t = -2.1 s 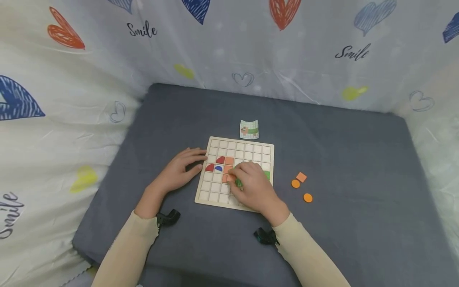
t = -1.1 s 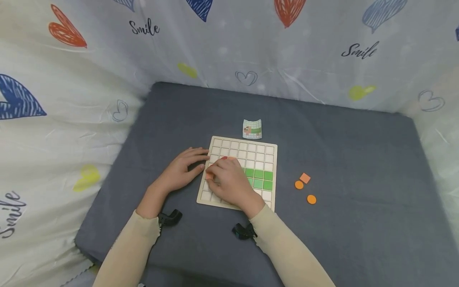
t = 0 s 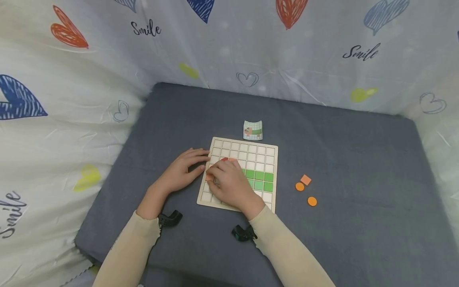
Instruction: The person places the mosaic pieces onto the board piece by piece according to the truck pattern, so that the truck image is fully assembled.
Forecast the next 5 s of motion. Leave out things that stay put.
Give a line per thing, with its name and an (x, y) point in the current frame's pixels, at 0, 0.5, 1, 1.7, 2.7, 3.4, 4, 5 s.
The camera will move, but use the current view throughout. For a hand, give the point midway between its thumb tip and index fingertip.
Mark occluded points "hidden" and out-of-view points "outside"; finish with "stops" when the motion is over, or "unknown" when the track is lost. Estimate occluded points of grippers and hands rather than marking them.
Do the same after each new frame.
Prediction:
orange square tile: (306, 180) (306, 180) (306, 180) (306, 180) (305, 179) (306, 178) (292, 171) (224, 177)
right hand: (206, 177) (205, 178) (219, 171) (272, 171) (305, 181) (305, 179) (292, 171) (223, 177)

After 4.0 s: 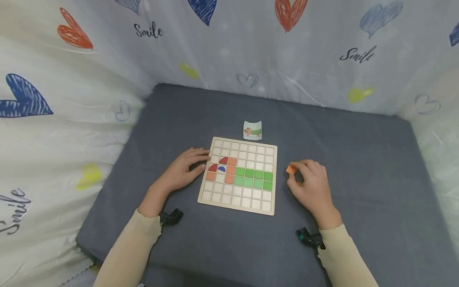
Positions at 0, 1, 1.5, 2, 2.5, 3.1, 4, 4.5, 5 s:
orange square tile: (291, 170) (225, 176) (219, 177) stops
right hand: (291, 170) (224, 176) (218, 177) (218, 178) (218, 178) (235, 173) (290, 183) (295, 185) (295, 185)

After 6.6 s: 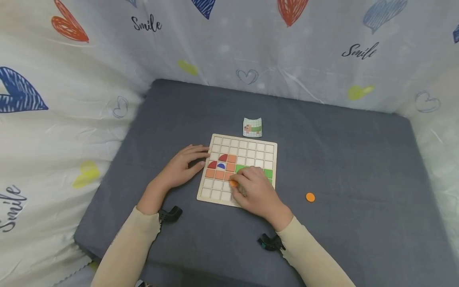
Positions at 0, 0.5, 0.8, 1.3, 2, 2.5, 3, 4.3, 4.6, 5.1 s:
orange round tile: (234, 183) (218, 184) stops
orange round tile: (311, 197) (311, 197) (311, 197) (311, 197) (311, 197) (311, 197) hidden (311, 196) (309, 196) (286, 190)
right hand: (230, 184) (214, 185) (213, 186) (213, 186) (226, 180) (261, 181) (293, 186) (309, 197) (307, 197) (283, 192)

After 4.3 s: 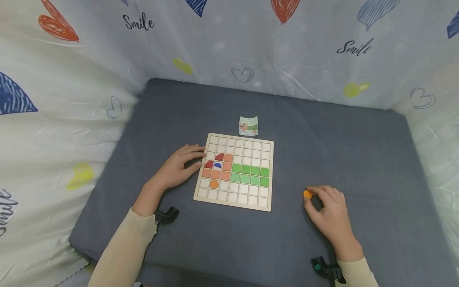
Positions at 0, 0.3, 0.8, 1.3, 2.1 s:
orange round tile: (308, 195) (305, 194) (282, 189) (257, 190) (253, 189)
right hand: (305, 195) (303, 195) (280, 190) (255, 191) (250, 191)

